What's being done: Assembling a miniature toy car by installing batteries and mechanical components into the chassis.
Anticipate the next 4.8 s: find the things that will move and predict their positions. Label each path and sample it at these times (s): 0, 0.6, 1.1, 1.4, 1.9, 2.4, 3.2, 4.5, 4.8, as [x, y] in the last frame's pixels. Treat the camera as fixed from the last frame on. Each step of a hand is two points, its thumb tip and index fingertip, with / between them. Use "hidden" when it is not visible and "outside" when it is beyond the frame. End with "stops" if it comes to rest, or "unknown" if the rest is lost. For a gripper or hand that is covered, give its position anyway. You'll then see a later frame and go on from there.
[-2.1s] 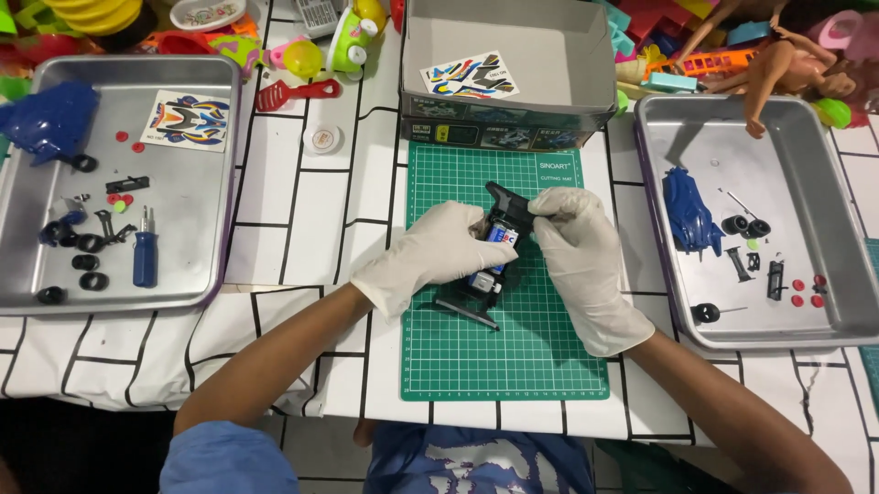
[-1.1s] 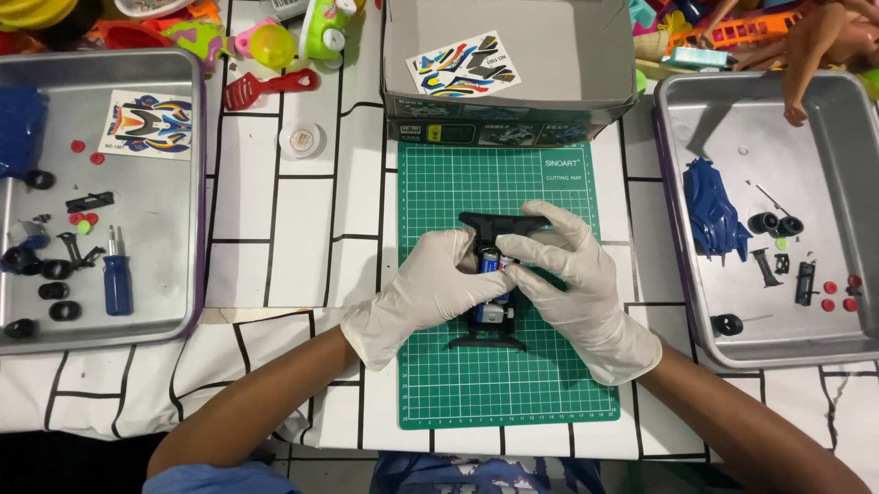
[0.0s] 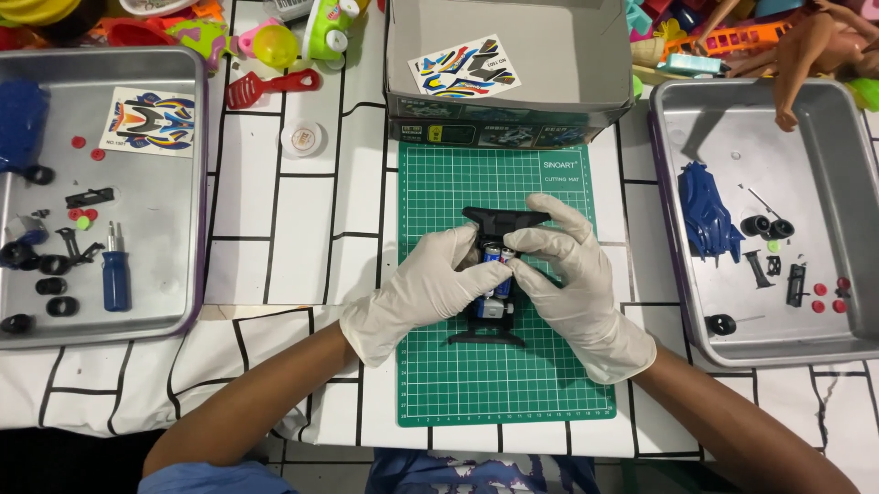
left hand: [517, 261]/[507, 261] [480, 240]/[467, 273] [480, 240]/[465, 273] [480, 239]/[465, 272] [479, 242]/[464, 274] [479, 241]/[465, 275] [475, 232]/[465, 263] [480, 233]/[486, 225] [479, 242]/[481, 261]
right hand: [512, 258]/[513, 239] [507, 259]/[506, 238] [508, 257]/[503, 240] [510, 256]/[505, 239] [510, 256]/[506, 244] [509, 256]/[506, 244] [504, 258]/[504, 233] [483, 291]/[478, 282] [496, 295]/[480, 273]

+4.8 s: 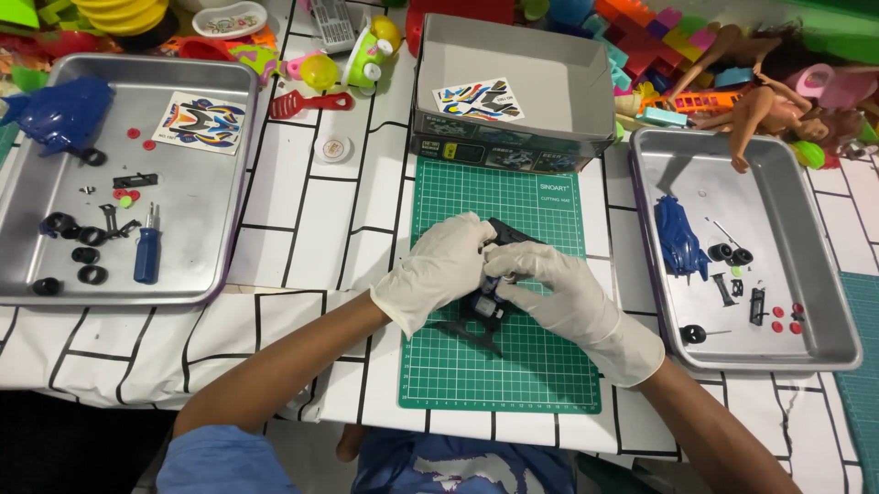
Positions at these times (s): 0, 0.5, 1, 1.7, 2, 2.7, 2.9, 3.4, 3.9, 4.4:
black toy car chassis: [489, 285] [487, 296] [496, 291] [496, 291] [496, 291] [508, 295] [525, 296] [511, 295] [506, 301] [504, 302]
blue and white AA battery: [493, 261] [506, 258] [268, 173] [184, 233] stops
blue and white AA battery: hidden [524, 255] [275, 169] [197, 239] [211, 246] stops
left hand: [486, 238]/[486, 256] [531, 270]/[516, 279] [286, 193]/[279, 195] [192, 255]/[176, 271] [211, 259]/[176, 233] [490, 372]/[497, 334] [513, 314]/[501, 316] [490, 293]/[518, 227] [482, 316]/[516, 241] [479, 281]/[513, 242]
right hand: [499, 286]/[486, 262] [523, 261]/[534, 237] [559, 246]/[554, 234] [588, 256]/[584, 237] [688, 242]/[685, 234] [705, 265]/[707, 236] [788, 249]/[793, 233] [771, 280]/[786, 259] [748, 263]/[736, 248] [761, 266]/[741, 241]

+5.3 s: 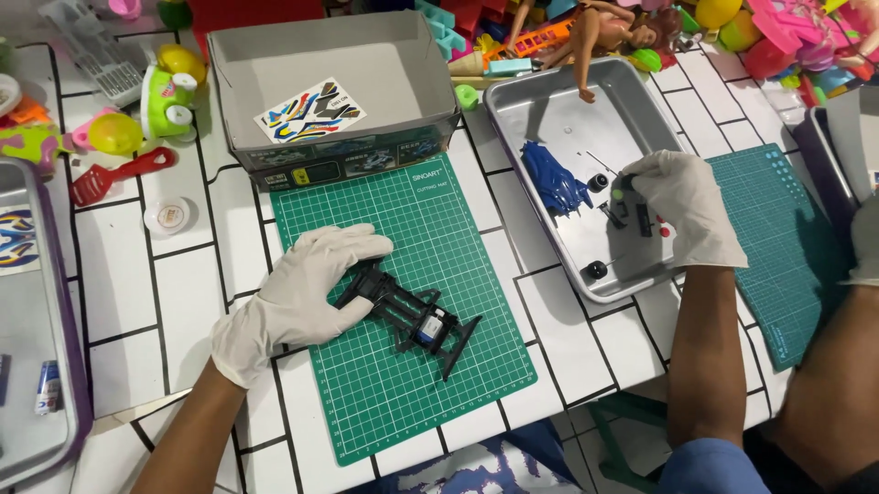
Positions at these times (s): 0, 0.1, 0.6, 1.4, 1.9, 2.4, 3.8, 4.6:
black toy wheel: [597, 182] [597, 182] [630, 161] [590, 245] stops
long black plastic clip: [644, 220] [644, 220] [644, 220] [643, 215] [645, 199] [622, 217] stops
right hand: [640, 183]/[626, 178] [649, 180]/[631, 174] [626, 178]/[630, 160] [646, 234]/[647, 223] [651, 226]/[652, 216] [650, 225]/[632, 218] [622, 195]/[616, 161] [604, 172]/[595, 154]

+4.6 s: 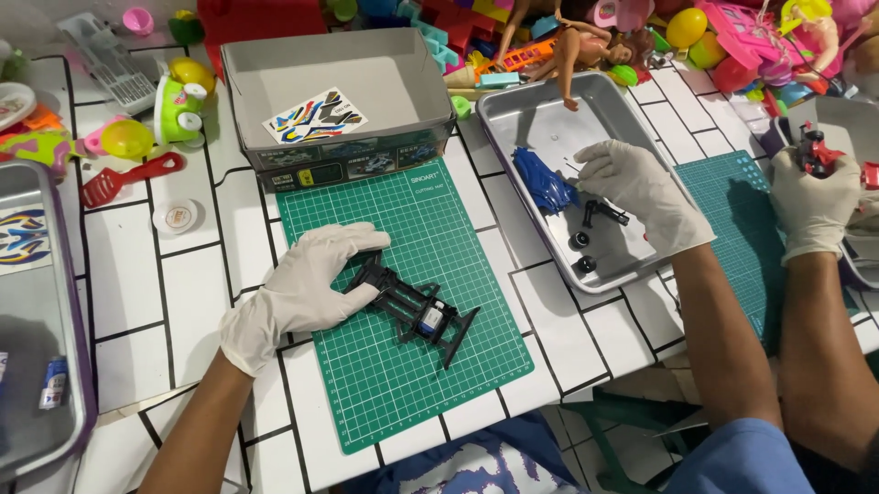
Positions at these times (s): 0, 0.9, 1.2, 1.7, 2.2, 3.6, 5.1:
black toy car chassis: [409, 305] [412, 307] [410, 304] [411, 304] [410, 304] [405, 286] [403, 283]
black wheel with metal axle: [585, 265] [585, 265] [585, 265] [585, 265] [585, 265] [461, 346] [429, 313]
black toy wheel: [580, 240] [604, 205] [651, 188] [656, 198] [607, 257] [587, 262] [587, 262]
left hand: [367, 281]/[391, 245] [369, 283]/[391, 245] [374, 288]/[390, 243] [373, 289]/[389, 242] [375, 292]/[391, 242] [425, 320]/[407, 261] [430, 322]/[403, 263]
right hand: [589, 173]/[580, 158] [603, 222]/[598, 203] [648, 195]/[645, 186] [658, 207]/[629, 205] [600, 267]/[587, 260] [479, 347]/[449, 341] [440, 329]/[430, 307]

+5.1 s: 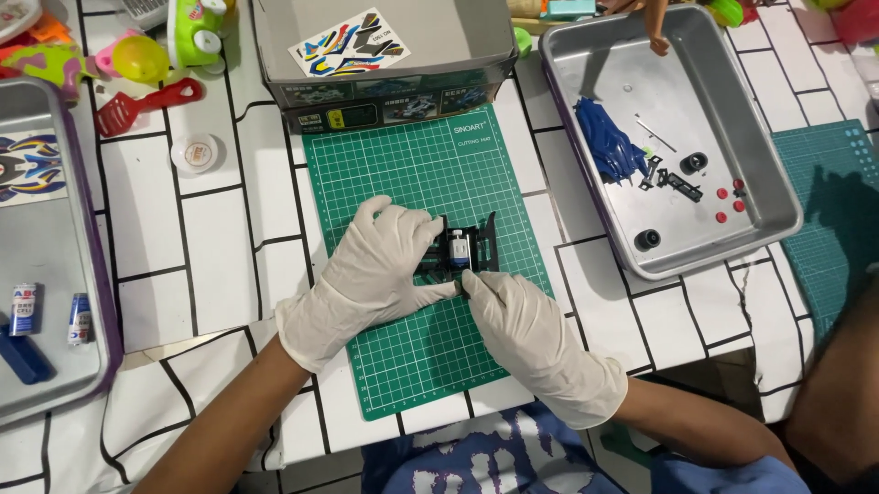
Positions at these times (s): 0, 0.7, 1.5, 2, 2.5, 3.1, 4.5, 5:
black toy car chassis: [437, 250] [440, 248] [430, 246] [428, 247] [432, 248] [430, 253] [463, 289] [462, 286]
black wheel with metal axle: [463, 285] [463, 293] [451, 293] [449, 296] [453, 298] [454, 297] [498, 254] [505, 252]
small green gear: hidden hidden hidden [662, 141] [525, 201] [457, 233] hidden hidden
left hand: [464, 296]/[438, 228] [453, 284]/[441, 218] [457, 308]/[445, 266] [443, 299]/[443, 297] [463, 323]/[451, 273] [463, 326]/[446, 237] [449, 325]/[442, 287] [449, 236]/[445, 234]
right hand: [473, 303]/[465, 280] [654, 150]/[650, 137] [658, 155]/[649, 148] [673, 145]/[680, 140] [541, 204]/[539, 195] [474, 230]/[472, 236] [514, 269]/[509, 250] [503, 267]/[494, 236]

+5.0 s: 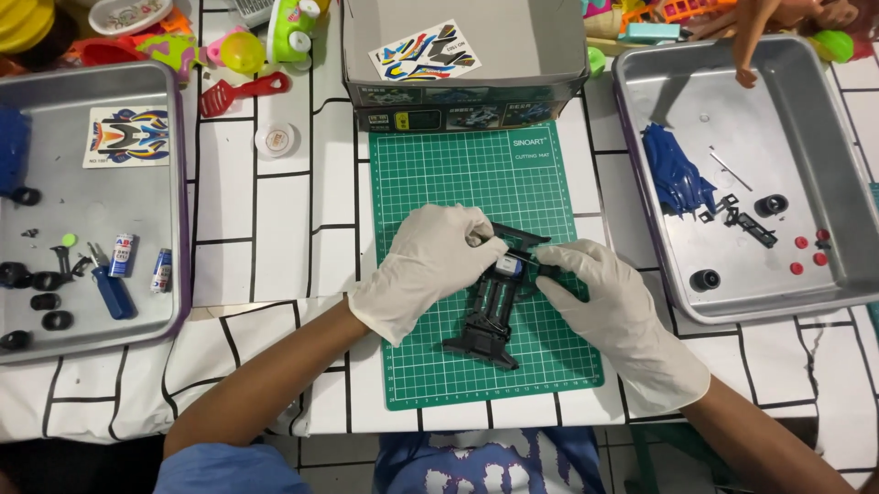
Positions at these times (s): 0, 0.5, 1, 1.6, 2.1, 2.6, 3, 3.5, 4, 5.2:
black toy car chassis: [497, 295] [500, 283] [503, 287] [505, 288] [494, 269] [489, 269] [490, 270] [492, 275] [489, 269] [478, 281]
black wheel with metal axle: [547, 269] [552, 268] [551, 270] [549, 257] [542, 266] [542, 269] [539, 268] [533, 265] [530, 270] [505, 309]
black toy wheel: [705, 280] [705, 280] [705, 280] [705, 280] [705, 280] [705, 280] [705, 280] [705, 280] [705, 280] [518, 240]
left hand: [492, 244]/[488, 242] [488, 237]/[472, 247] [487, 240]/[495, 228] [489, 242]/[487, 232] [502, 275]/[501, 235] [503, 284]/[502, 215] [499, 286]/[500, 215] [499, 290]/[503, 220] [526, 308]/[469, 232] [504, 307]/[512, 241]
right hand: [541, 283]/[537, 251] [550, 280]/[549, 249] [549, 281]/[546, 252] [551, 272]/[550, 242] [543, 281]/[547, 259] [544, 281]/[548, 256] [542, 278]/[549, 255] [536, 277]/[543, 265] [653, 243]/[656, 229] [512, 248]/[511, 228]

